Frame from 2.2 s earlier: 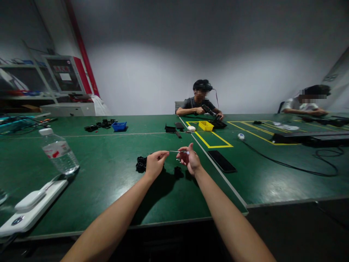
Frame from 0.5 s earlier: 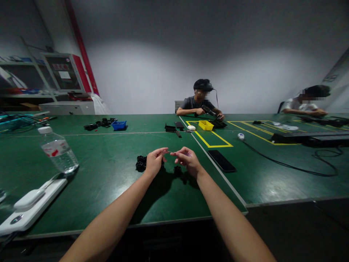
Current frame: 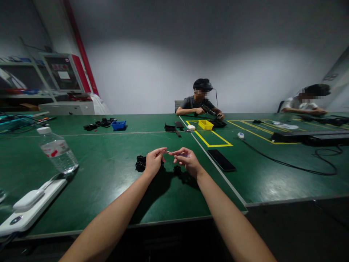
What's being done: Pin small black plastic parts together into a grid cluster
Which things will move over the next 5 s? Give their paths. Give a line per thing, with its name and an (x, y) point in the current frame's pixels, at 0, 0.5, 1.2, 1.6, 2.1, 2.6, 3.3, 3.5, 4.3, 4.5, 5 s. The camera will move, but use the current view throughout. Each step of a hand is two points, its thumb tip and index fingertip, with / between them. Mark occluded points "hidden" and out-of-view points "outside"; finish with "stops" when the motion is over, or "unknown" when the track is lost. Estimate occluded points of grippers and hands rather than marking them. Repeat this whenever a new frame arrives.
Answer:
right hand: (174, 157)/(177, 155) (174, 155)/(178, 155) (173, 156)/(175, 155) (173, 158)/(174, 156) (173, 158)/(175, 157) (173, 158)/(175, 157) (175, 152)/(172, 153) (176, 151)/(173, 153) (173, 155)/(169, 154) (172, 155)/(169, 154) (175, 152)/(173, 153)

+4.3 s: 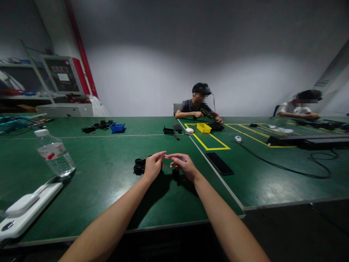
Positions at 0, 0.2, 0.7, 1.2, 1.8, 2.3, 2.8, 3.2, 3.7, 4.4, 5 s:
small black plastic part: (176, 173) (176, 173) (176, 173) (176, 173) (176, 173) (174, 173) (167, 162) (161, 159) (163, 160) (165, 162) (165, 162)
left hand: (164, 155)/(166, 153) (164, 156)/(167, 153) (163, 155)/(166, 152) (163, 156)/(167, 154) (175, 167)/(175, 164) (175, 178)/(176, 169) (168, 166)/(171, 158) (163, 161)/(166, 155) (166, 163)/(168, 156) (167, 164)/(170, 158) (167, 165)/(170, 159)
right hand: (171, 158)/(167, 157) (171, 159)/(168, 158) (173, 155)/(171, 157) (172, 157)/(169, 157) (176, 152)/(177, 155) (175, 152)/(176, 155) (177, 151)/(178, 158) (182, 147)/(183, 159) (180, 149)/(180, 160) (176, 151)/(177, 162) (174, 153)/(176, 163)

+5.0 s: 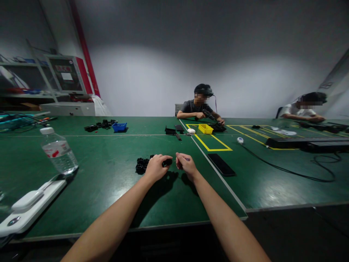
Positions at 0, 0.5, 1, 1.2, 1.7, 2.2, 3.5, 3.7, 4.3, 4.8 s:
right hand: (176, 153)/(177, 164) (173, 157)/(173, 159) (176, 154)/(176, 158) (176, 154)/(175, 159) (176, 155)/(176, 161) (175, 155)/(175, 160) (176, 156)/(175, 161) (176, 156)/(175, 161) (176, 155)/(175, 160) (186, 149)/(184, 155)

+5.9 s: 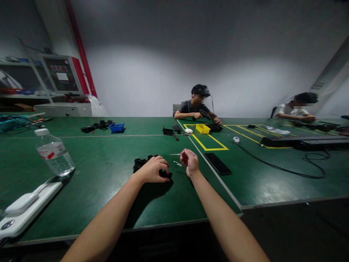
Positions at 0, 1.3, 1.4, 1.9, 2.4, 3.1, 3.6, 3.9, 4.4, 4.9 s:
small black plastic part: (164, 173) (160, 171) (160, 171) (161, 167) (157, 171) (157, 169) (156, 167) hidden hidden hidden
left hand: (170, 181)/(169, 177) (163, 180)/(159, 171) (163, 179)/(159, 171) (168, 169)/(165, 160) (163, 179)/(160, 159) (163, 174)/(159, 159) (162, 173)/(159, 157) (153, 152)/(153, 148) (150, 155)/(150, 154) (151, 156)/(151, 156)

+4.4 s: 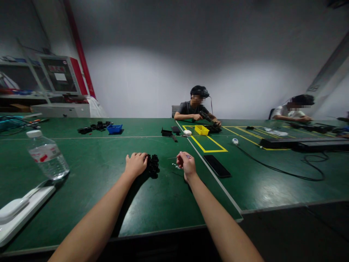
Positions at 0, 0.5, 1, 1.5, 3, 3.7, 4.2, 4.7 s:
thin metal screwdriver: (179, 157) (179, 158) (180, 158) (180, 157) (187, 155) stops
small black plastic part: hidden hidden hidden hidden (164, 167) (168, 175) stops
left hand: (148, 157)/(148, 157) (148, 159)/(148, 158) (148, 159)/(149, 158) (148, 158)/(149, 157) (167, 171)/(166, 169) (172, 180)/(168, 178) stops
right hand: (180, 152)/(178, 158) (179, 152)/(178, 158) (179, 152)/(178, 158) (180, 151)/(179, 158) (178, 160)/(178, 160) (179, 168)/(179, 166) (180, 166)/(179, 166) (180, 163)/(179, 164)

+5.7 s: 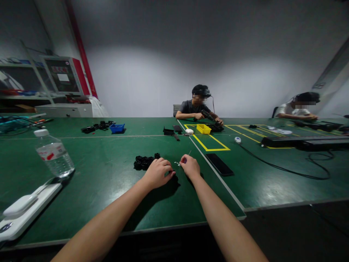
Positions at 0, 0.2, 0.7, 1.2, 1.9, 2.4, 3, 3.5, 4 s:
thin metal screwdriver: (188, 155) (188, 155) hidden hidden hidden (179, 158) (174, 159) stops
small silver pin: hidden hidden (179, 164) (173, 162) (168, 165) (166, 161) (164, 158) stops
left hand: (175, 173)/(172, 174) (174, 173)/(171, 173) (173, 172)/(171, 173) (171, 168)/(173, 164) (170, 166)/(169, 168) (166, 162)/(167, 162) (163, 158)/(163, 157) (164, 159)/(164, 159) (162, 156)/(164, 155)
right hand: (181, 163)/(181, 163) (181, 163)/(181, 163) (180, 164)/(180, 164) (171, 162)/(177, 162) (169, 167)/(175, 164) (176, 152)/(176, 159) (180, 149)/(174, 157) (176, 152)/(173, 159) (172, 159)/(175, 160)

